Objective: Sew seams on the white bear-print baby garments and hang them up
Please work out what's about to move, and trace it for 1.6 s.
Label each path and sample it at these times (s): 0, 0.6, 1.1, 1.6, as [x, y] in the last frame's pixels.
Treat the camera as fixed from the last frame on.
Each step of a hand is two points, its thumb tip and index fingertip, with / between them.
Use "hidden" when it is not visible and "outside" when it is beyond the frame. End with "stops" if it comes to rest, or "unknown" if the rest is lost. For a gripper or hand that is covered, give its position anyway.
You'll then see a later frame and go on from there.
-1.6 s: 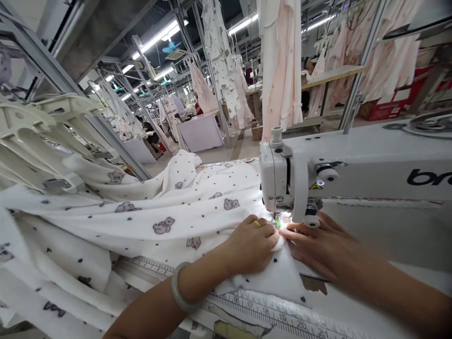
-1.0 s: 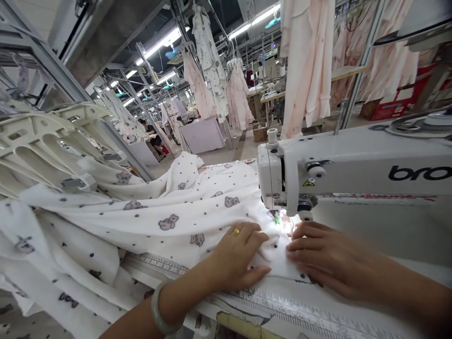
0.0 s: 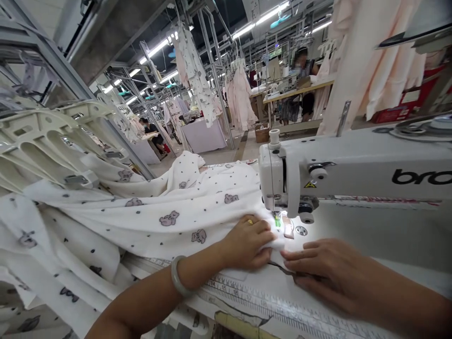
left hand: [270, 252]/[274, 245] [274, 248]/[274, 248] [276, 246]/[279, 239] [281, 247]/[282, 250]
right hand: [296, 273]/[286, 272] [296, 272]/[280, 269] [298, 255]/[281, 252] [291, 260]/[293, 271]

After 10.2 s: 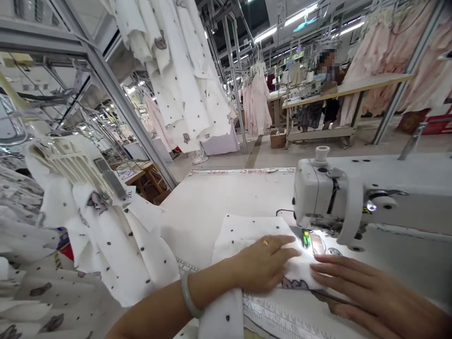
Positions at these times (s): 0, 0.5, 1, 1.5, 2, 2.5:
small white bear-print garment piece: [247, 240] [252, 239] [254, 225] [254, 226] [253, 221] [248, 217]
left hand: [291, 273]/[301, 254] [294, 275]/[309, 266] [293, 253]/[307, 252] [292, 259]/[310, 263] [288, 244]/[308, 253] [281, 234]/[306, 243]
right hand: [337, 308]/[311, 275] [331, 306]/[307, 270] [321, 289]/[307, 260] [329, 305]/[306, 261] [327, 290]/[306, 252] [327, 286]/[310, 247]

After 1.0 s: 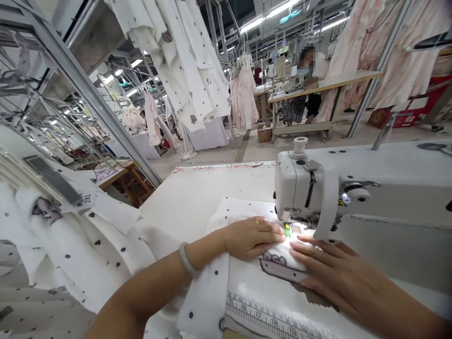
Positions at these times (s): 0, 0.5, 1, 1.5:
small white bear-print garment piece: [237, 221] [236, 222] [235, 217] [231, 213]
left hand: [274, 247]/[287, 244] [273, 252]/[289, 255] [269, 238]/[288, 245] [264, 228]/[286, 235]
right hand: [299, 281]/[287, 252] [306, 295]/[285, 254] [305, 280]/[285, 246] [305, 276]/[289, 240]

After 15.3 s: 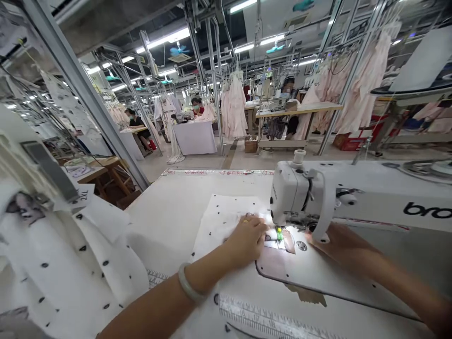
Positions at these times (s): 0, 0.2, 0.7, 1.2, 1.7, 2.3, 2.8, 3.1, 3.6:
small white bear-print garment piece: [226, 226] [226, 238] [229, 235] [233, 229] [233, 229] [232, 220] [225, 217] [224, 217] [219, 212]
left hand: [262, 236]/[271, 235] [270, 270]/[278, 264] [269, 261]/[281, 257] [272, 253]/[282, 251] [271, 261]/[284, 261] [269, 245]/[281, 248] [260, 232]/[276, 238] [260, 234]/[277, 239] [251, 217]/[263, 220]

